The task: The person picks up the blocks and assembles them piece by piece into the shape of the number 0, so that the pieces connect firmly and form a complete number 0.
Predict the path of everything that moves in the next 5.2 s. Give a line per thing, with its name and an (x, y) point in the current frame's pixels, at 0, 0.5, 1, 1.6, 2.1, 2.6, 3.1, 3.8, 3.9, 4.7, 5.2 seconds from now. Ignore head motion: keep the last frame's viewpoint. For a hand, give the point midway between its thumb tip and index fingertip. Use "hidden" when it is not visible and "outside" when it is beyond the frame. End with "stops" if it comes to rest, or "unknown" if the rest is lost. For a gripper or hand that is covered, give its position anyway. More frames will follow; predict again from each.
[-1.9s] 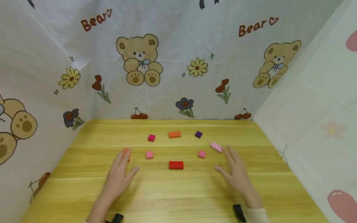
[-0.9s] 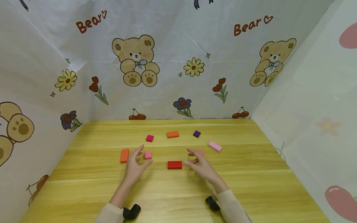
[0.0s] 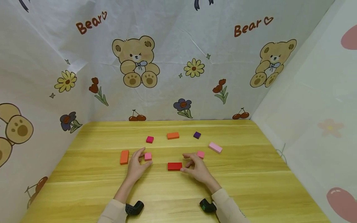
red rectangular block: (175, 167) (175, 167) (175, 166) (175, 167) (175, 167) (175, 166) (175, 166) (177, 174) (177, 176) (176, 191) (176, 194)
pink square block: (148, 157) (148, 157) (149, 157) (149, 159) (150, 159) (151, 160) (152, 161) (155, 168) (155, 170) (157, 185) (159, 186)
left hand: (150, 155) (150, 157) (150, 158) (151, 159) (151, 159) (152, 160) (153, 162) (156, 169) (156, 171) (160, 187) (161, 189)
right hand: (184, 163) (183, 166) (182, 166) (182, 167) (182, 168) (181, 167) (182, 169) (184, 176) (184, 178) (184, 194) (184, 196)

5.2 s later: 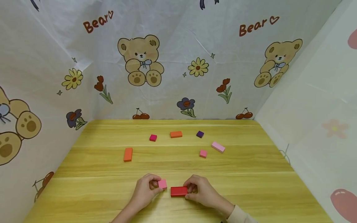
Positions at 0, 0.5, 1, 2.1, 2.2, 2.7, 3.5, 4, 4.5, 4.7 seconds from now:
right hand: (186, 194) (187, 194) (187, 194) (187, 194) (188, 194) (189, 189) (209, 148) (208, 150) (207, 153) (207, 153)

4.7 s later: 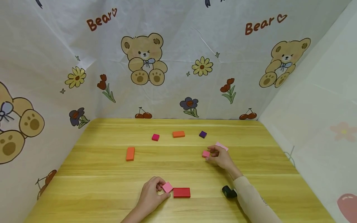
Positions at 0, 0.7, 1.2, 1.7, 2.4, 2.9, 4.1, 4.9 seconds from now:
pink square block: (206, 154) (206, 154) (207, 154) (208, 153) (203, 166) (199, 178) (196, 185) (195, 186)
right hand: (210, 154) (210, 156) (211, 155) (212, 154) (207, 168) (203, 179) (199, 188) (198, 190)

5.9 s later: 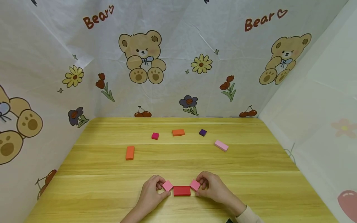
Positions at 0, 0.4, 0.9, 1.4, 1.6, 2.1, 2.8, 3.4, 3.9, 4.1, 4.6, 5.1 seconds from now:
right hand: (198, 189) (199, 185) (202, 166) (216, 141) (223, 136) (228, 139) (223, 145) stops

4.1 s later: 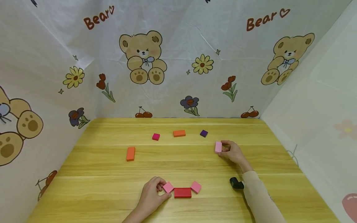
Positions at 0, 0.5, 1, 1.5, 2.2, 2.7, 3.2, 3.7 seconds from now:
light pink rectangular block: (218, 147) (218, 147) (218, 147) (214, 151) (203, 161) (198, 168) (197, 171) (197, 172)
right hand: (222, 148) (223, 148) (223, 147) (218, 151) (207, 162) (202, 169) (201, 172) (201, 173)

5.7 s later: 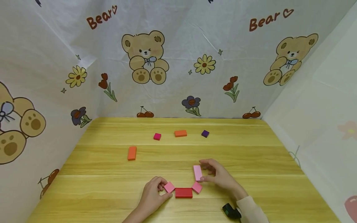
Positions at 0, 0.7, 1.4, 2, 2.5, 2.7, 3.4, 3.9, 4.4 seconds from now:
right hand: (202, 171) (200, 178) stops

